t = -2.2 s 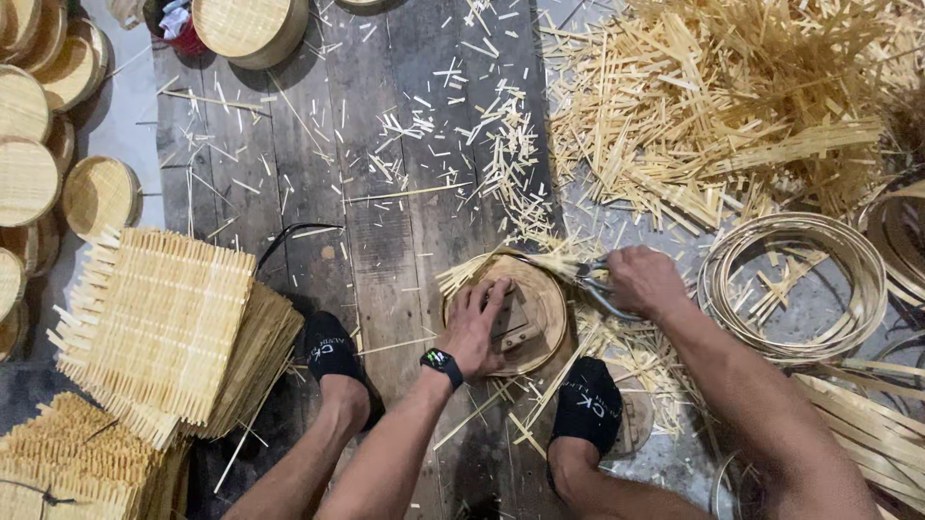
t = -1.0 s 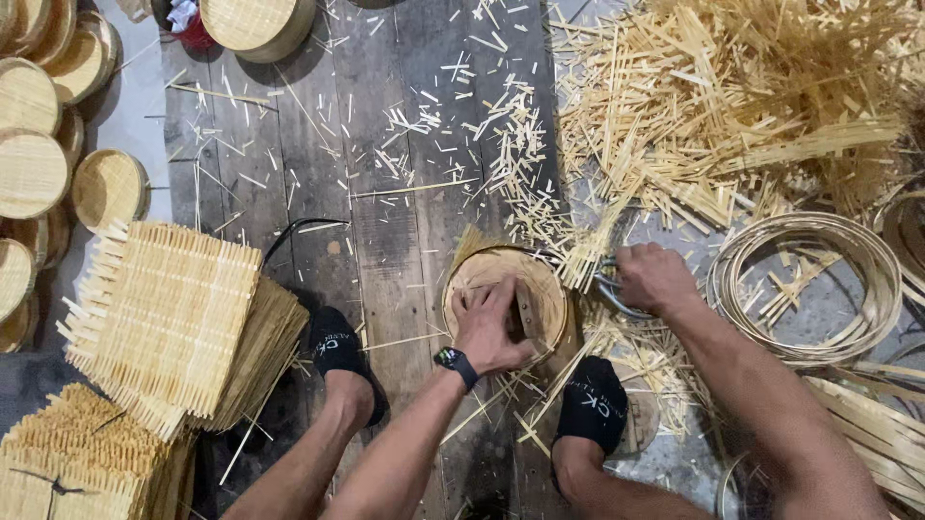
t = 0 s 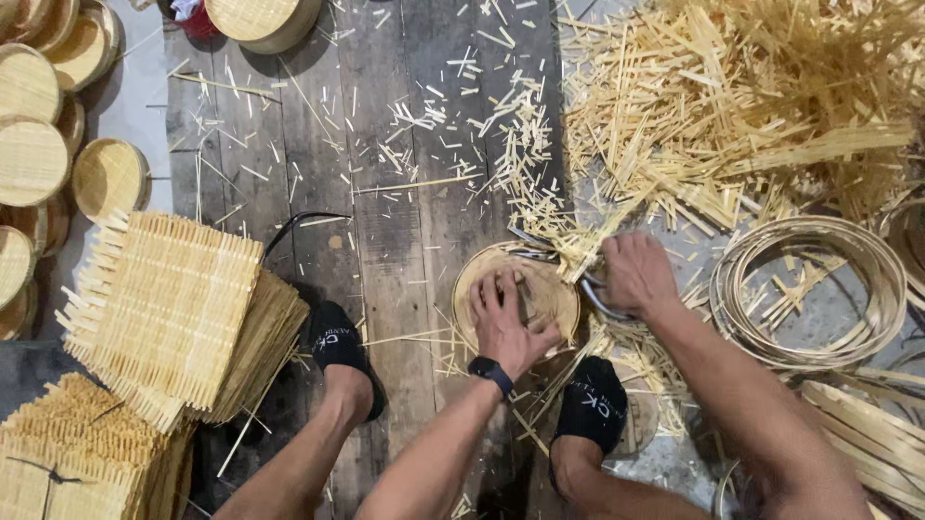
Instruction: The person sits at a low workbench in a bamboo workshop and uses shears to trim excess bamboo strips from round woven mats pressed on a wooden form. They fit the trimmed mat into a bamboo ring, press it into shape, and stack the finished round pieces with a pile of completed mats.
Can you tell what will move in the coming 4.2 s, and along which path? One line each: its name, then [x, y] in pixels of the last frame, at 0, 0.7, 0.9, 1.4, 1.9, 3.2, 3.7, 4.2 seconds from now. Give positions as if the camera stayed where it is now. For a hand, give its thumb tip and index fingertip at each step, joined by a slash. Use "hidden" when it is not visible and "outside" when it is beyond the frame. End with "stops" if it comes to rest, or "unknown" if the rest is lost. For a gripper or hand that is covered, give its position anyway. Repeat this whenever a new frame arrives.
metal shears: [575, 267] [612, 282] [618, 289] [633, 242] [665, 241] stops
round wooden form with handle: [517, 303] [510, 303] [507, 298] [508, 298] [523, 307] [516, 304] [564, 311] [552, 315]
round woven bamboo tray: [516, 303] [507, 303] [504, 299] [505, 300] [521, 309] [513, 303] [544, 287] [535, 282]
left hand: [551, 330]/[508, 272] [519, 350]/[531, 277] [520, 321]/[523, 261] [520, 309]/[521, 268] [522, 238]/[517, 248] [494, 345]/[499, 341] [526, 329]/[519, 297] [487, 272]/[489, 251]
right hand: [605, 274]/[625, 252] [623, 282]/[633, 271] [621, 294]/[621, 274] [628, 239]/[641, 223] [582, 285]/[591, 272] [567, 329]/[566, 338] [542, 330]/[552, 280] [574, 309]/[540, 302]

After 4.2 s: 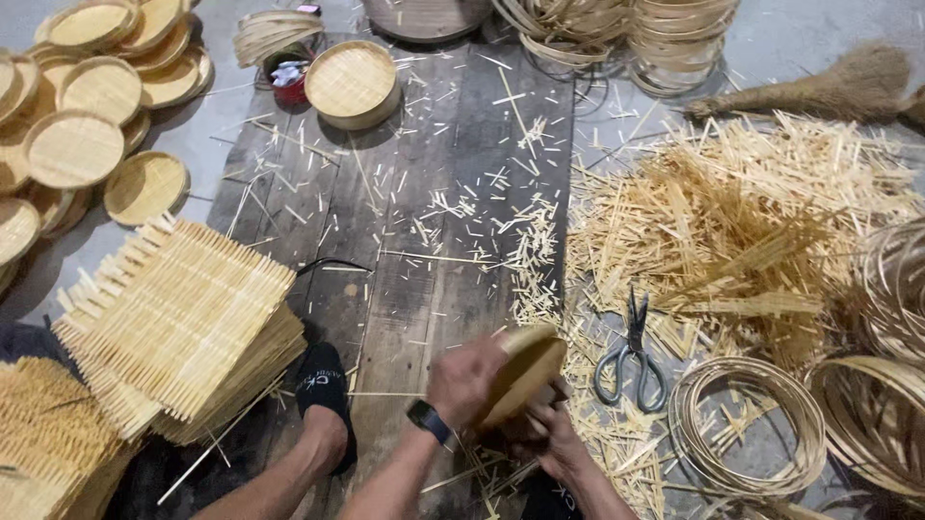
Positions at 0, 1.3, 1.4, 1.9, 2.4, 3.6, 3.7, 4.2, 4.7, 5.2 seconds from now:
round wooden form with handle: [532, 404] [479, 374] [480, 374] [479, 378] hidden hidden hidden hidden hidden hidden
round woven bamboo tray: [517, 374] [467, 76] stops
woven bamboo mat: [176, 313] [151, 306] [150, 301] [166, 221] [483, 385] [475, 395] stops
thin bamboo ring: hidden hidden hidden hidden hidden [828, 515] outside [534, 495] [479, 399] [479, 429]
left hand: [489, 351]/[493, 334] [235, 328]/[205, 293] [244, 347]/[206, 327] [252, 317]/[245, 293] [437, 388]/[422, 364] [476, 368]/[459, 334] [492, 356]/[506, 358] [448, 397]/[453, 427] [371, 376]/[393, 398] [399, 347]/[397, 373]
right hand: [552, 402]/[520, 392] [506, 410]/[504, 403] [511, 411]/[507, 407] [580, 399]/[558, 400] [532, 395]/[539, 382] [780, 514]/[743, 486] outside/[696, 512] [625, 400]/[606, 442] [594, 423]/[553, 404] [574, 404]/[550, 414]

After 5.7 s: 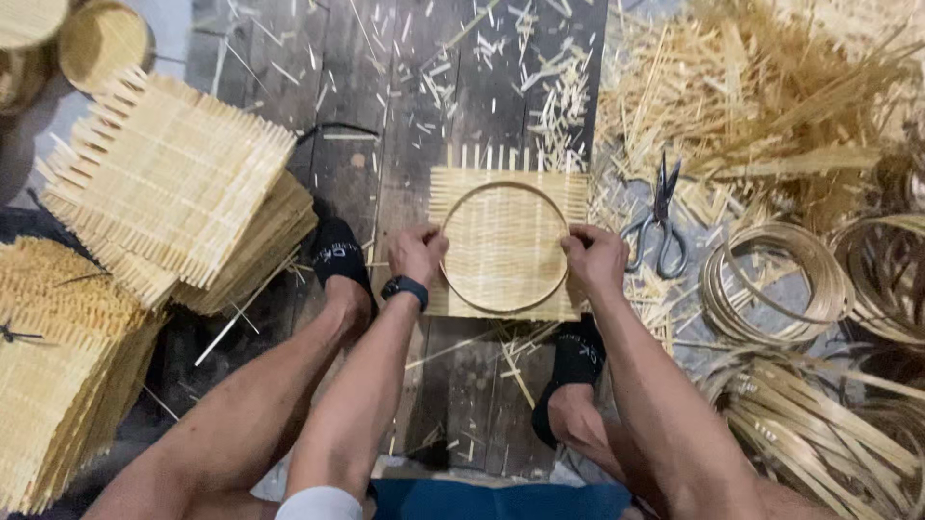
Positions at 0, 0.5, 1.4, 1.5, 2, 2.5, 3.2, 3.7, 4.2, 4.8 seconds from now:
metal shears: [659, 224] [659, 224] [659, 224] [659, 224] [659, 224] [659, 224] [659, 224] [668, 214] [661, 244] [621, 250]
woven bamboo mat: [506, 241] [506, 241] [506, 241] [506, 241] [518, 217] [506, 242] [498, 240] [506, 235] [520, 230] [519, 231]
thin bamboo ring: [504, 247] [500, 252] [496, 248] [495, 245] [508, 223] [505, 232] [499, 235] [515, 232] [528, 221] [526, 223]
left hand: [441, 241]/[436, 234] [439, 242]/[432, 235] [437, 246]/[430, 236] [444, 222]/[436, 210] [487, 168]/[490, 169] [497, 162]/[486, 178] [512, 194]/[492, 174] [503, 278]/[489, 247] [536, 248]/[547, 196] [563, 241]/[526, 197]
right hand: [567, 239]/[573, 229] [562, 247]/[568, 239] [553, 237]/[560, 225] [510, 270]/[523, 238] [471, 269]/[473, 231] [527, 164]/[526, 178] [616, 176]/[632, 166] [638, 250]/[671, 241] [632, 270]/[640, 276] [611, 271]/[634, 266]

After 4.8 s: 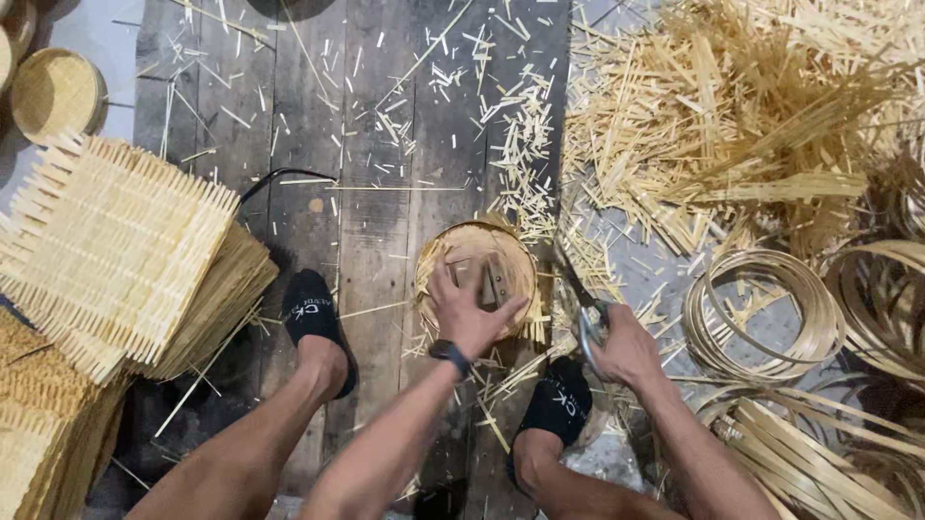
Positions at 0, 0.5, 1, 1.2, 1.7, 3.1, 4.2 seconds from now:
metal shears: [585, 300] [575, 278] [580, 276] [566, 268] [631, 271] [580, 281] [576, 281]
round wooden form with handle: [480, 282] [497, 287] [498, 293] [504, 298] [490, 294] [508, 307] [499, 300]
woven bamboo mat: [477, 282] [494, 287] [494, 292] [499, 298] [488, 289] [502, 301] [494, 299]
thin bamboo ring: [477, 282] [494, 286] [494, 292] [499, 298] [488, 289] [502, 301] [494, 299]
left hand: [517, 301]/[477, 254] [526, 315]/[509, 266] [507, 336]/[518, 288] [504, 340]/[518, 295] [486, 323]/[511, 268] [490, 342]/[516, 271] [485, 346]/[510, 273]
right hand: [573, 325]/[601, 316] [587, 299]/[615, 283] [596, 281]/[608, 270] [588, 292]/[615, 278] [603, 292]/[614, 305] [588, 303]/[609, 278] [589, 290]/[599, 267]

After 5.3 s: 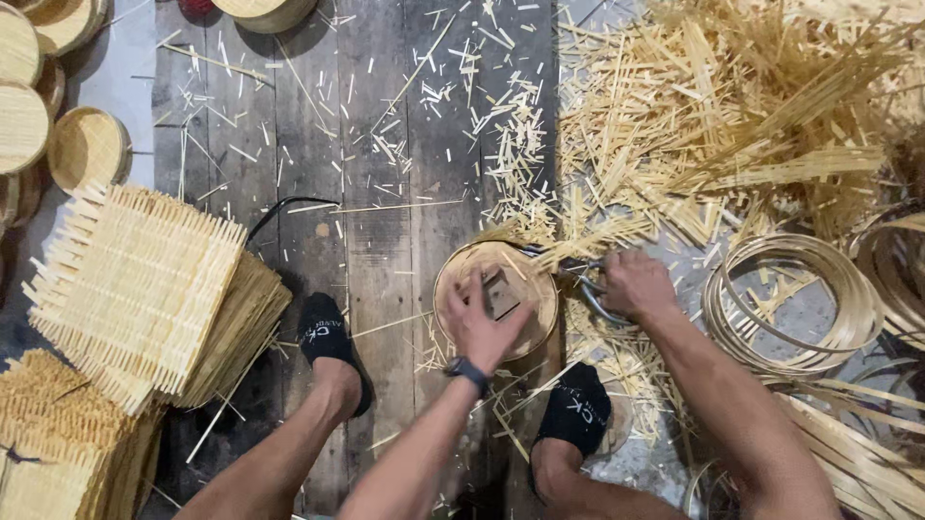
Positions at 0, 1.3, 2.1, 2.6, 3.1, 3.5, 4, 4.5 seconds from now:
metal shears: [581, 274] [642, 255] [641, 267] stops
round wooden form with handle: [497, 298] [499, 305] [521, 312] [507, 314] [493, 336] [474, 336] [431, 370] [472, 325]
woven bamboo mat: [496, 298] [498, 308] [516, 315] [516, 310] [506, 322] [492, 311] [487, 280] [447, 103]
thin bamboo ring: [496, 298] [498, 308] [516, 315] [516, 310] [506, 322] [492, 311] [487, 280] [447, 103]
left hand: [527, 312]/[476, 260] [474, 244]/[467, 242] [466, 289]/[457, 292] [462, 309]/[467, 308] [477, 357]/[481, 348] [467, 340]/[466, 328] [446, 270]/[454, 266] [425, 222]/[422, 219]
right hand: [592, 279]/[609, 261] [618, 283]/[678, 262] [569, 325]/[568, 330] [569, 333]/[564, 337] [556, 351]/[548, 346] [557, 334]/[572, 313] [548, 320]/[548, 276] [621, 322]/[607, 287]

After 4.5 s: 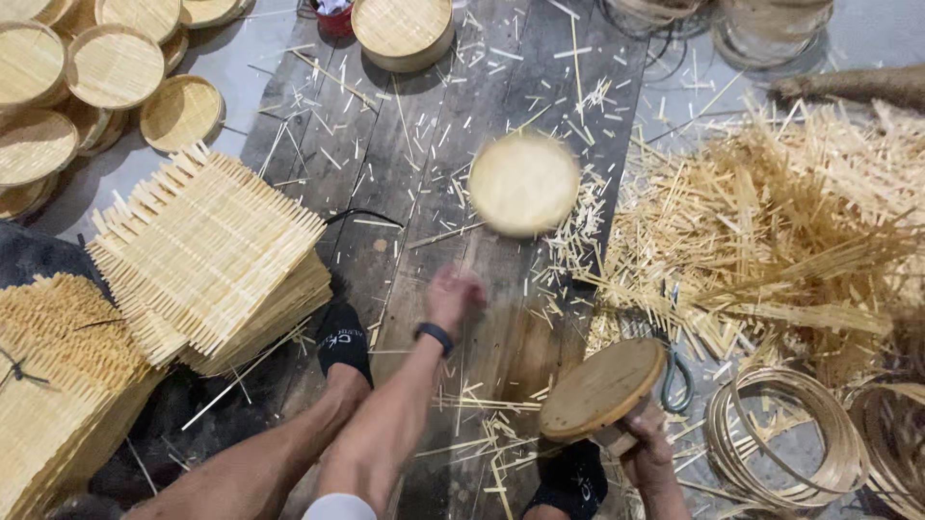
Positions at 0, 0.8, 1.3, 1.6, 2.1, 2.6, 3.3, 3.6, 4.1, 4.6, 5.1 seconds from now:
round wooden form with handle: [603, 390] [421, 418] [421, 418] hidden hidden hidden hidden hidden hidden hidden hidden
woven bamboo mat: [523, 183] [550, 57] [550, 57] [550, 57] [550, 57] [550, 57] [550, 57] [550, 57] [550, 57] hidden hidden
thin bamboo ring: [523, 183] [550, 57] [550, 57] [550, 57] [550, 57] [550, 57] [550, 57] [550, 57] [550, 57] hidden hidden
woven bamboo mat: [207, 248] [198, 236] [446, 274] [491, 347] [477, 354] [488, 367] stops
thin bamboo ring: hidden hidden hidden hidden hidden [816, 418] outside outside outside [522, 407] [496, 369]
left hand: [476, 277]/[473, 274] [281, 290]/[236, 269] [423, 352]/[434, 334] [463, 401]/[454, 354] [418, 347]/[411, 343] [512, 334]/[507, 314] [522, 407]/[541, 428] [508, 364]/[503, 448] [496, 349]/[501, 429] [447, 314]/[452, 339] [425, 318]/[427, 326]
right hand: [635, 421]/[625, 384] [544, 396]/[537, 393] [589, 373]/[563, 370] [547, 367]/[551, 361] [615, 383]/[640, 372] [771, 468]/[762, 457] [564, 465]/[586, 441] [517, 464]/[535, 453] [515, 448]/[532, 444] [642, 371]/[616, 401] [576, 378]/[580, 368]

